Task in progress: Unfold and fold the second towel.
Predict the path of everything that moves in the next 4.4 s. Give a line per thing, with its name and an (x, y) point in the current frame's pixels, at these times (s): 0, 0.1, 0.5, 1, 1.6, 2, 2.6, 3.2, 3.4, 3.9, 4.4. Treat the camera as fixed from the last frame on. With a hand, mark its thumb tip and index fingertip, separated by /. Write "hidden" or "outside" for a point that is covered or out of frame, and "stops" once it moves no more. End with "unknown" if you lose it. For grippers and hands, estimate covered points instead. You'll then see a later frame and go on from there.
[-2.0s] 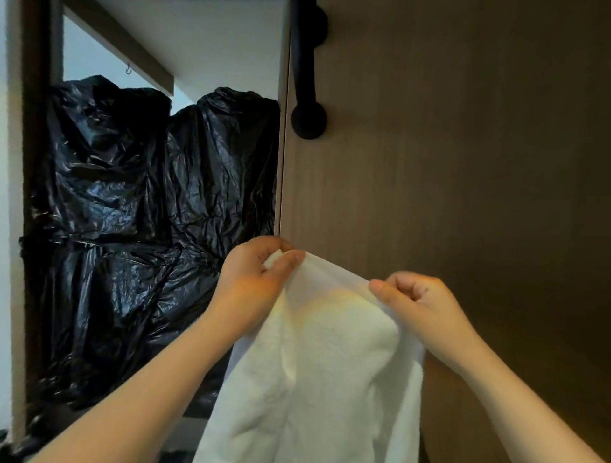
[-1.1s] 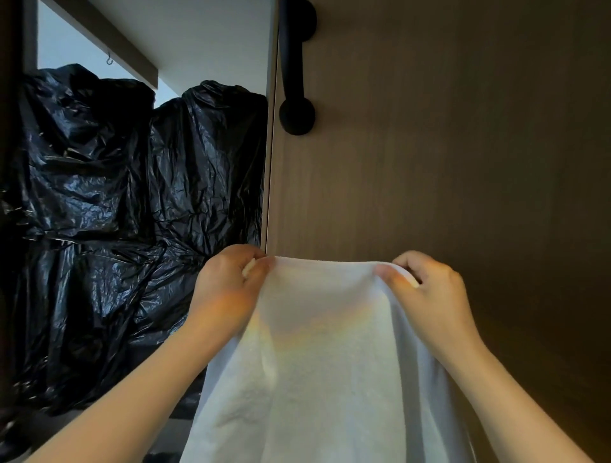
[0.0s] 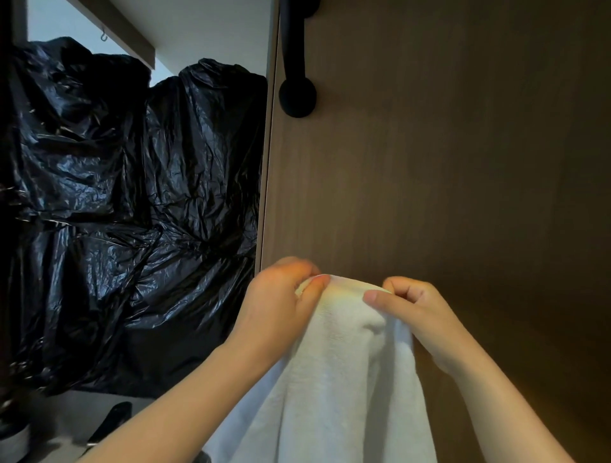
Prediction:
white hand towel: (334, 377) (334, 376) (321, 380) (323, 380) (329, 384) (330, 388) (339, 392) (307, 376) (317, 376) (300, 418) (299, 439)
left hand: (324, 274)/(319, 289) (320, 269)/(315, 289) (297, 265)/(291, 285) (306, 276)/(305, 254) (294, 271)/(295, 285) (282, 278)/(278, 258) (317, 294)/(324, 305) (279, 269)/(279, 289) (284, 275)/(282, 291) (289, 309)/(292, 291) (281, 347)/(272, 335)
right hand: (362, 293)/(387, 318) (365, 289)/(390, 305) (361, 308)/(378, 312) (358, 284)/(358, 292) (360, 310)/(372, 330) (381, 293)/(387, 314) (349, 290)/(355, 306) (395, 312)/(400, 328) (393, 307)/(390, 310) (351, 317)/(344, 311) (332, 346)/(325, 354)

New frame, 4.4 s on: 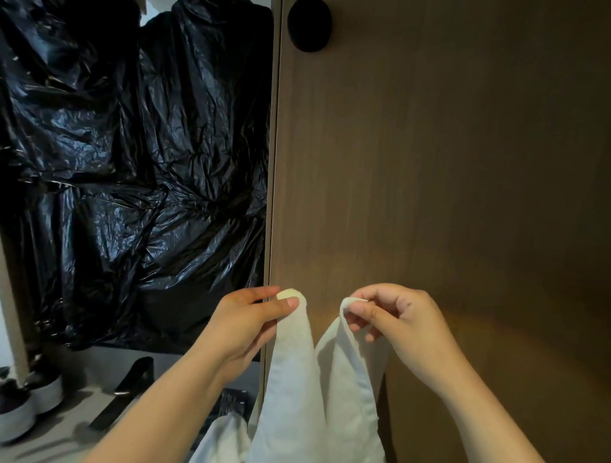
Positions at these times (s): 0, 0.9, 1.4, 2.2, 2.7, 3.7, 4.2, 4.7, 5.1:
white hand towel: (317, 391) (325, 378) (324, 387) (317, 372) (327, 371) (319, 342) (294, 337) (311, 345) (357, 313)
left hand: (296, 304)/(286, 293) (326, 281)/(323, 278) (330, 300)/(334, 284) (320, 274)/(329, 254) (307, 260)/(313, 244) (309, 185)/(311, 190) (258, 177)/(261, 180) (247, 191)/(251, 193) (235, 190)/(238, 193)
right hand: (351, 302)/(344, 311) (340, 272)/(337, 280) (340, 282)/(337, 289) (338, 275)/(336, 293) (338, 297)/(342, 322) (350, 276)/(360, 305) (380, 306)/(380, 337) (415, 318)/(441, 354) (469, 234)/(478, 246)

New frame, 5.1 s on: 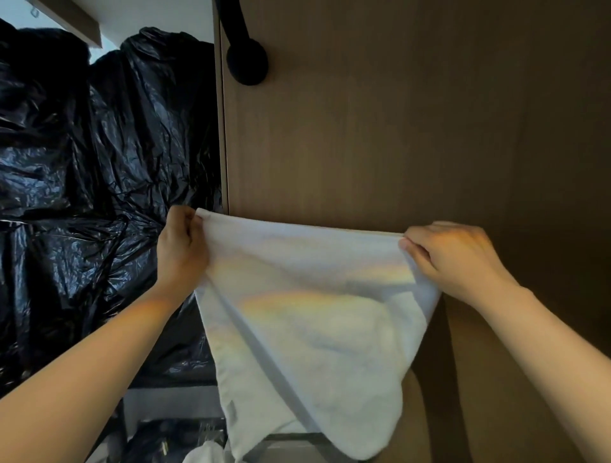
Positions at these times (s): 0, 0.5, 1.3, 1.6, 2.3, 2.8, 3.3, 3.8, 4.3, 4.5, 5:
white hand towel: (315, 325) (292, 348) (297, 379) (323, 382) (342, 361) (366, 374) (356, 373) (362, 378) (326, 367) (321, 370) (317, 376)
left hand: (190, 217)/(194, 219) (197, 217)/(201, 219) (311, 268)/(314, 263) (310, 302)/(305, 300) (309, 348)/(305, 358) (324, 376)/(322, 362) (279, 365)/(283, 383) (252, 384)/(246, 398) (213, 268)/(218, 273) (218, 259)/(223, 263) (224, 261)/(227, 265)
right hand: (407, 241)/(417, 251) (388, 267)/(398, 269) (325, 273)/(317, 281) (344, 260)/(334, 271) (353, 224)/(348, 227) (357, 216)/(353, 218) (377, 225)/(373, 223) (391, 230)/(390, 228) (436, 246)/(434, 249) (439, 261)/(438, 265) (445, 273)/(444, 279)

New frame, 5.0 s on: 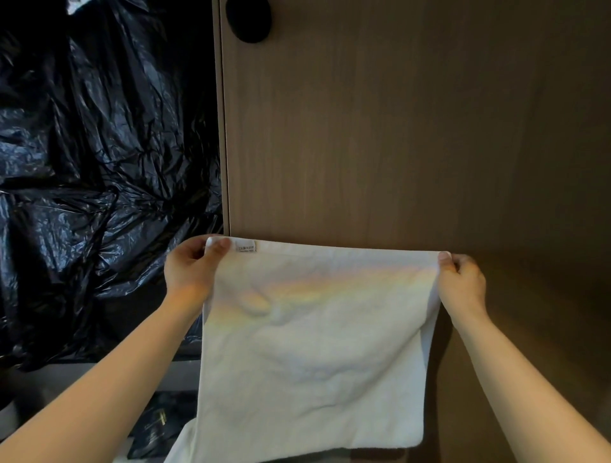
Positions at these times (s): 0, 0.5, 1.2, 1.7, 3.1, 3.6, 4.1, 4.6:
white hand towel: (317, 348) (293, 358) (313, 432) (322, 449) (332, 390) (320, 342) (313, 315) (305, 319)
left hand: (222, 234)/(226, 238) (267, 242)/(261, 242) (334, 355)/(331, 341) (325, 405)/(311, 391) (214, 400)/(212, 415) (210, 262)/(209, 272) (198, 198)/(198, 193) (182, 201)/(184, 201)
right hand: (446, 250)/(443, 256) (405, 265)/(415, 258) (343, 364)/(334, 357) (332, 373)/(327, 388) (388, 282)/(377, 305) (446, 217)/(425, 232) (460, 207)/(445, 217) (465, 207)/(445, 217)

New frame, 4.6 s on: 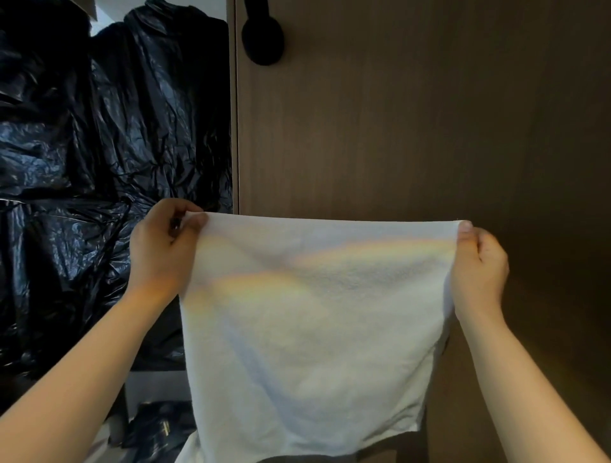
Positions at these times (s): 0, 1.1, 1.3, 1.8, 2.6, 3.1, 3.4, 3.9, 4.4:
white hand towel: (315, 329) (297, 461) outside outside outside outside outside outside outside
left hand: (198, 214)/(199, 213) (216, 338)/(215, 335) (235, 352)/(234, 350) (280, 385)/(281, 375) (281, 399)/(282, 395) (291, 413)/(291, 410) (298, 416)/(297, 413) (298, 430)/(306, 423) (284, 428)/(285, 414)
right hand: (470, 221)/(449, 230) (411, 337)/(404, 361) (400, 357)/(391, 370) (333, 388)/(327, 412) (325, 392)/(302, 390) (312, 416)/(310, 410) (315, 417)/(313, 412) (309, 427)/(307, 420) (311, 410)/(301, 410)

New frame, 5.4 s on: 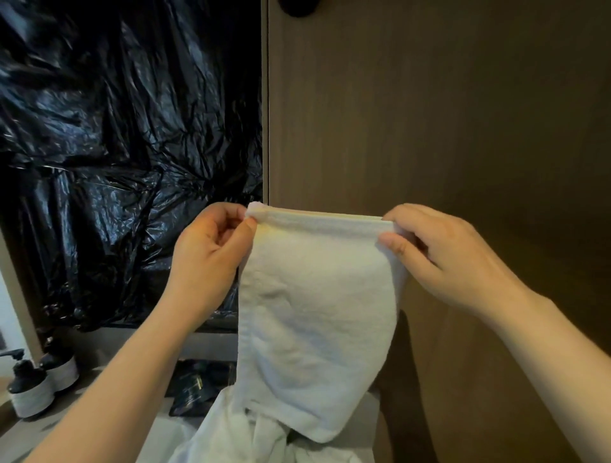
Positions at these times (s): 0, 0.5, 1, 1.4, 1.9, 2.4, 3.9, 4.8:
white hand towel: (317, 320) (307, 354) (319, 381) (325, 391) (330, 388) (343, 386) outside outside
left hand: (252, 215)/(256, 219) (293, 243)/(295, 246) (320, 278)/(327, 271) (327, 317)/(327, 303) (304, 376)/(287, 354) (300, 390)/(305, 352) (281, 452)/(278, 462) outside
right hand: (378, 234)/(383, 246) (365, 261)/(365, 236) (335, 272)/(325, 272) (345, 272)/(338, 278) (355, 271)/(345, 277) (355, 265)/(348, 270) (389, 406)/(381, 421) (349, 460)/(352, 437)

